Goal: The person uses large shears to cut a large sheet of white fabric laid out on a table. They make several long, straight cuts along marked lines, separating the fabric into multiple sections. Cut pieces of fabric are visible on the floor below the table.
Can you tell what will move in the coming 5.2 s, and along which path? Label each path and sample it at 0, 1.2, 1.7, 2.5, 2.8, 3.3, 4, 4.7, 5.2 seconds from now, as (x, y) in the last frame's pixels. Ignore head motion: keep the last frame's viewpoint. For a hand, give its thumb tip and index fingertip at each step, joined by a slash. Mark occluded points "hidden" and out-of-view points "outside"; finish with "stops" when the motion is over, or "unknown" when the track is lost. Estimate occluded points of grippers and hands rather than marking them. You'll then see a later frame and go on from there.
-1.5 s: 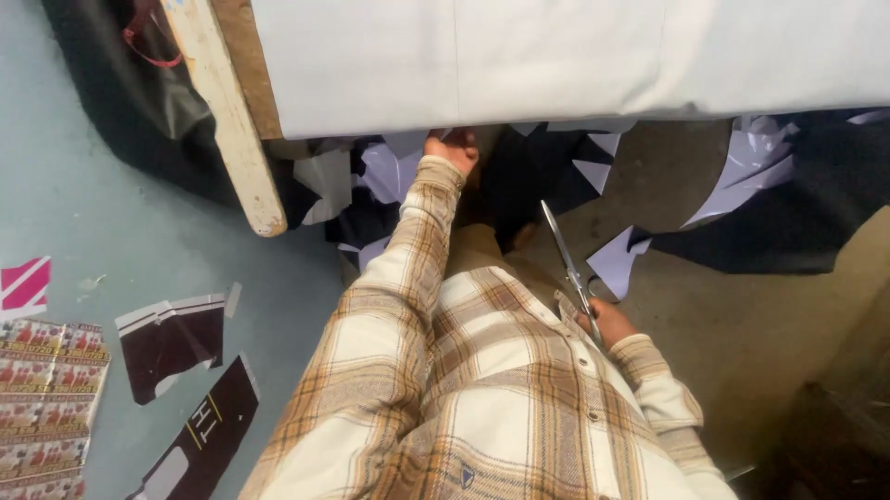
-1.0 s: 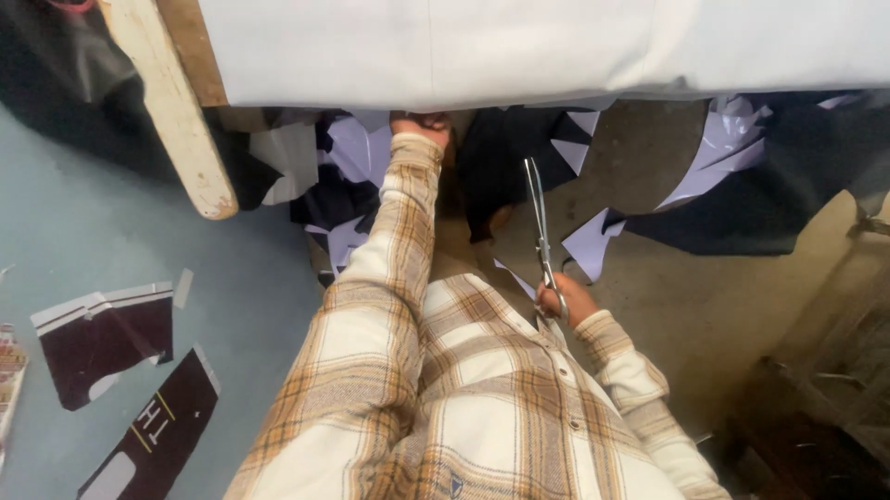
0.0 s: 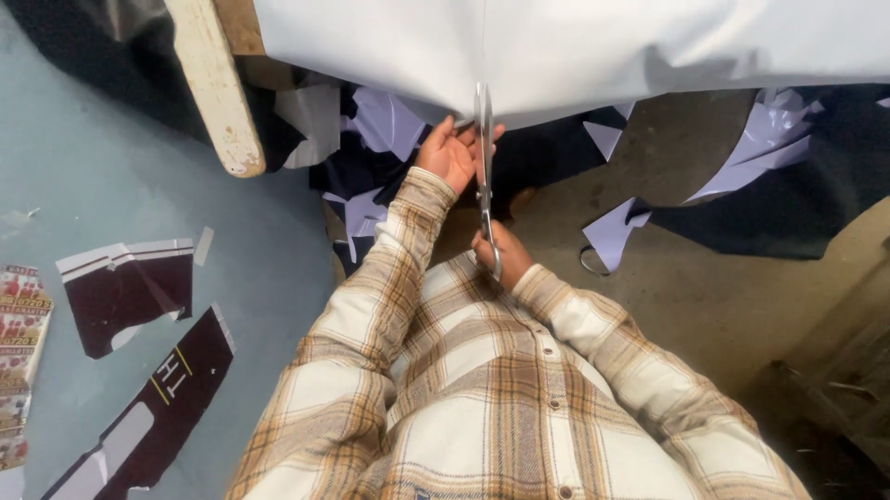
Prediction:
large metal shears: (485, 192) (485, 198) (480, 168) (482, 170) (480, 146) (481, 132) (481, 89) (482, 44) (480, 26)
large white fabric sheet: (570, 49) (559, 61) (555, 61) (558, 56) (556, 50) (555, 42) (552, 8) outside outside
right hand: (476, 238)/(475, 238) (470, 255)/(470, 254) (467, 216)/(470, 225) (465, 214)/(473, 224) (463, 196)/(470, 205) (464, 181)/(473, 195) (462, 136)/(471, 154) (462, 94)/(474, 114) (450, 81)/(467, 105)

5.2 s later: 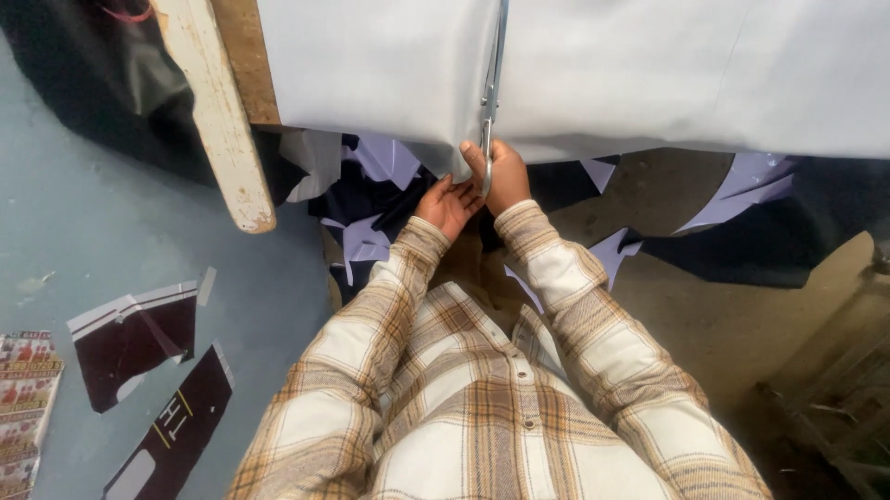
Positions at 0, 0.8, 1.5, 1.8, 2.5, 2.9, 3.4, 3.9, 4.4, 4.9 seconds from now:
large metal shears: (491, 97) (493, 71) (502, 37) (499, 37) outside outside outside outside outside outside
large white fabric sheet: (577, 75) outside stops
left hand: (450, 174)/(463, 175) (449, 175)/(467, 179) (349, 0)/outside outside outside outside stops
right hand: (461, 147)/(476, 167) (470, 119)/(480, 141) (478, 97)/(494, 115) (480, 96)/(490, 118) (481, 57)/(493, 76) (485, 17)/(494, 37) outside/(498, 23) outside outside outside

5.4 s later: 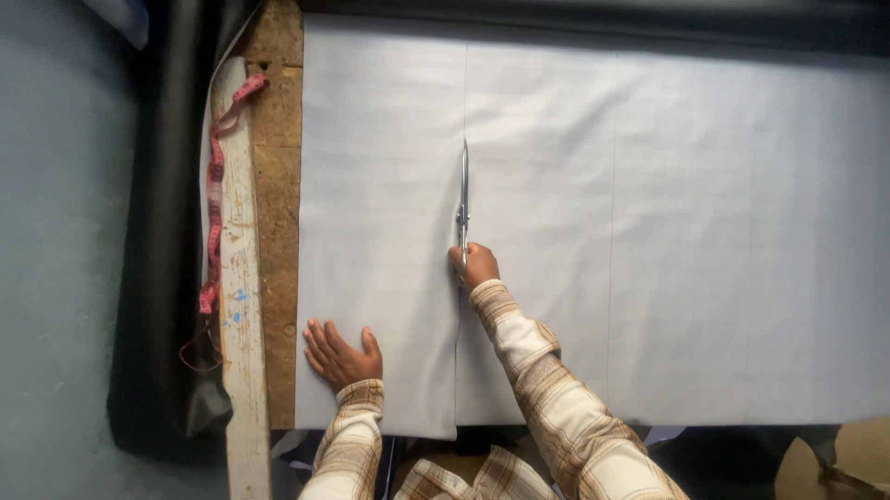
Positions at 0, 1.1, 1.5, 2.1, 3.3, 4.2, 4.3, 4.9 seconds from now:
large metal shears: (463, 214) (469, 162) (469, 149) (470, 129) (471, 99) (479, 240) (484, 311) outside
left hand: (368, 327)/(329, 321) (369, 326)/(331, 320) (369, 326)/(331, 320) (369, 325)/(331, 320) (368, 326)/(330, 319) (371, 328)/(332, 322) (372, 325)/(333, 319) (368, 341)/(349, 334)
right hand: (452, 251)/(455, 260) (456, 201)/(460, 214) (456, 190)/(461, 202) (456, 165)/(462, 178) (458, 134)/(462, 146) (469, 287)/(477, 294) (476, 347)/(484, 352) outside

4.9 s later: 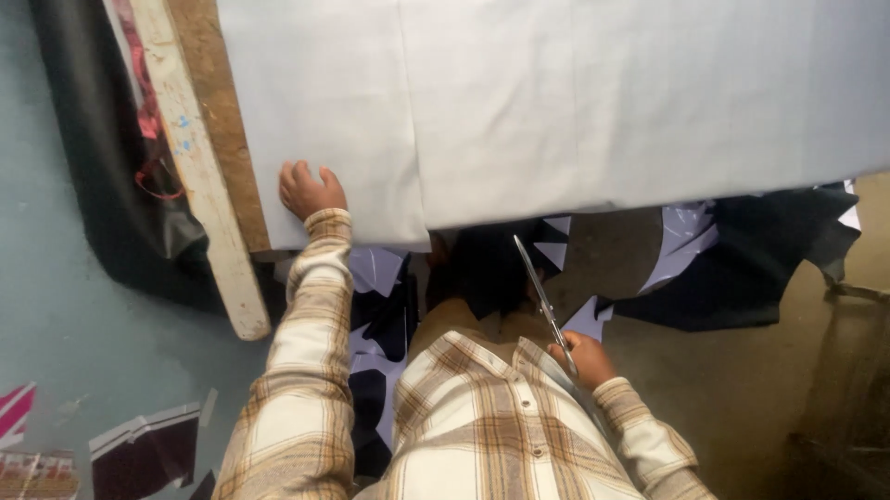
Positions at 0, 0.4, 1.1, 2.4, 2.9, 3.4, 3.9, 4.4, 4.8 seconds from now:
large metal shears: (545, 306) (627, 292) (643, 322) (579, 283) (579, 281) (576, 266) (578, 252) (578, 226) (576, 226)
large white fabric sheet: (556, 106) (556, 106) (518, 151) (512, 175) (514, 178) stops
left hand: (330, 173)/(307, 165) (504, 235)/(512, 236) (525, 204)/(538, 200) (549, 253)/(563, 249) (549, 254)/(562, 249) (547, 253)/(560, 250) (547, 253)/(559, 252) (542, 253)/(552, 251) (539, 255)/(550, 251)
right hand: (545, 348)/(556, 352) (623, 333)/(630, 343) (650, 370)/(648, 370) (571, 323)/(572, 324) (574, 318)/(577, 328) (570, 303)/(574, 313) (570, 290)/(572, 298) (571, 266)/(574, 276) (572, 266)/(572, 274)

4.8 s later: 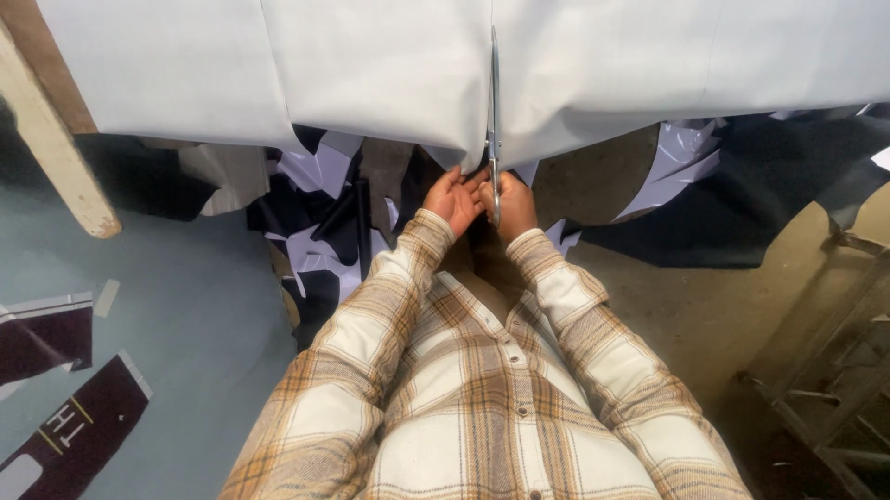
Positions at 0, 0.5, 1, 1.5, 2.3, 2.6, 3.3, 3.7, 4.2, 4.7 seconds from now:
large metal shears: (494, 133) (492, 105) (492, 84) (490, 79) (486, 39) (491, 2) outside outside outside outside
large white fabric sheet: (480, 69) (476, 68) (475, 64) (495, 22) stops
left hand: (459, 167)/(473, 162) (457, 164)/(468, 165) (455, 169)/(472, 167) (402, 97)/(412, 101) outside outside outside stops
right hand: (481, 186)/(483, 195) (481, 154)/(486, 166) (477, 138)/(485, 152) (474, 128)/(482, 146) (472, 95)/(484, 113) (477, 68)/(493, 84) (476, 41)/(486, 63) (475, 44)/(487, 64) (479, 3)/(490, 26) outside

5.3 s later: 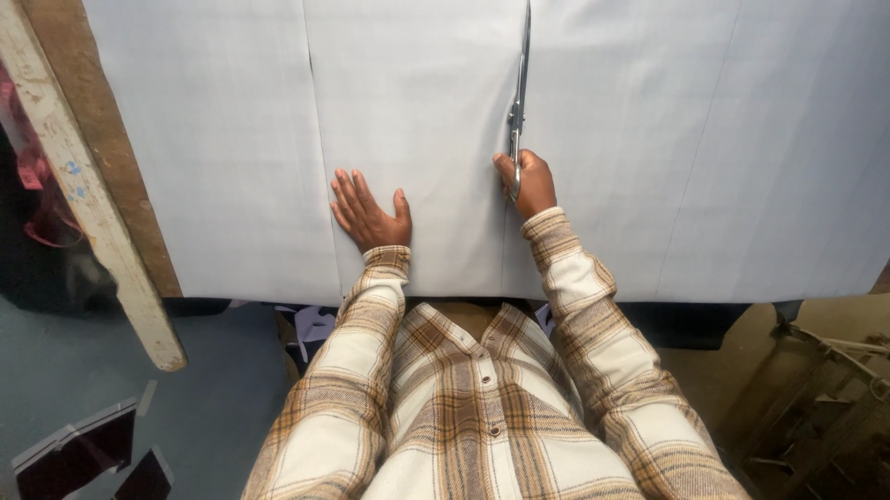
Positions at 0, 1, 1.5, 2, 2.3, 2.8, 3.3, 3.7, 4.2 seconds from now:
large metal shears: (517, 114) (522, 76) (525, 33) outside outside outside outside outside outside
right hand: (496, 159)/(505, 176) (501, 125)/(508, 141) (505, 88)/(510, 103) (509, 43)/(513, 59) (512, 45)/(516, 57) outside/(532, 4) outside outside outside

